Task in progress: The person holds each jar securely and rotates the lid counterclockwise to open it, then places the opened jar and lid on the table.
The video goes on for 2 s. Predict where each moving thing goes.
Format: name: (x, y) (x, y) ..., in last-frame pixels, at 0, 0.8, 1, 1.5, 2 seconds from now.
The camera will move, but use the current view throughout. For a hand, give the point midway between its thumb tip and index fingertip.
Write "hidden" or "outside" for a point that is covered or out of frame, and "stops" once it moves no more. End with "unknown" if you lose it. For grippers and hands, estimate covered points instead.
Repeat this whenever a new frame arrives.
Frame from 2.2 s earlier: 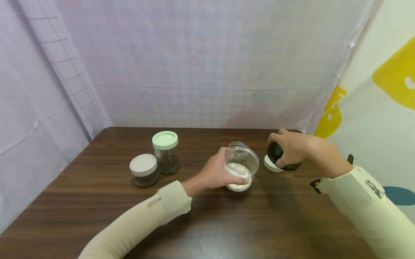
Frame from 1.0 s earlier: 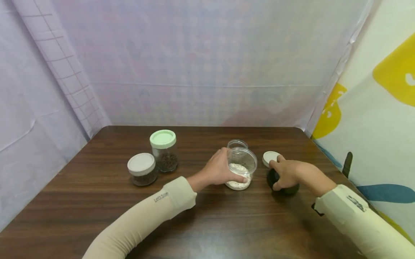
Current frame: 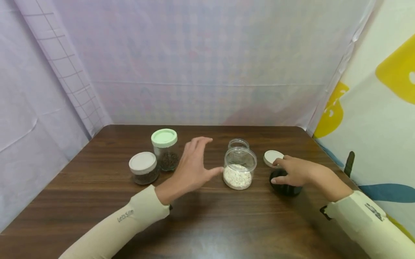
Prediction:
tall clear jar of brown beans: (167, 154) (167, 154) (168, 158) (172, 155) (188, 140)
light green lid: (164, 137) (164, 137) (165, 137) (170, 136) (186, 123)
left hand: (215, 152) (166, 135) (165, 138) (168, 139) (188, 126)
right hand: (269, 173) (272, 162) (273, 161) (273, 161) (264, 148)

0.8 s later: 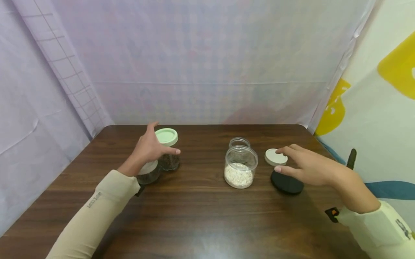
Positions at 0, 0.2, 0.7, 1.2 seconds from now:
tall clear jar of brown beans: (170, 158) (169, 157) (172, 155) (188, 140)
light green lid: (166, 136) (166, 137) (170, 136) (186, 122)
left hand: (167, 135) (166, 137) (169, 138) (188, 125)
right hand: (274, 161) (274, 160) (275, 160) (265, 146)

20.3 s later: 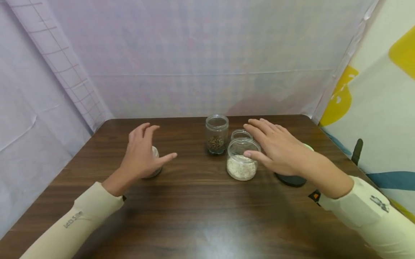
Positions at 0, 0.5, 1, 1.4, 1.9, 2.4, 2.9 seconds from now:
short clear jar of dark contents: (155, 170) (149, 167) (149, 168) (150, 163) (169, 142) (212, 144) (229, 143)
wide white screw lid: (155, 152) (144, 156) (145, 158) (144, 152) (166, 132) (212, 129) (237, 128)
left hand: (167, 141) (143, 156) (147, 165) (148, 159) (170, 137) (212, 135) (238, 135)

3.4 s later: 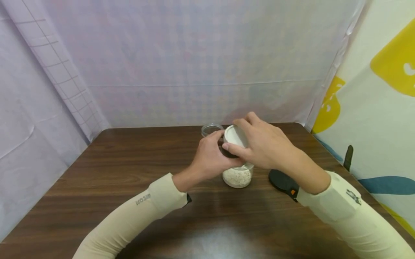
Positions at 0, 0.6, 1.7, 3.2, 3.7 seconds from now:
short clear jar of dark contents: (229, 152) (229, 155) (233, 157) (232, 160) (236, 162)
wide white screw lid: (235, 138) (237, 144) (238, 144) (237, 152) (238, 152)
left hand: (238, 146) (240, 152) stops
right hand: (226, 135) (227, 142) (234, 130) (233, 153) (231, 131)

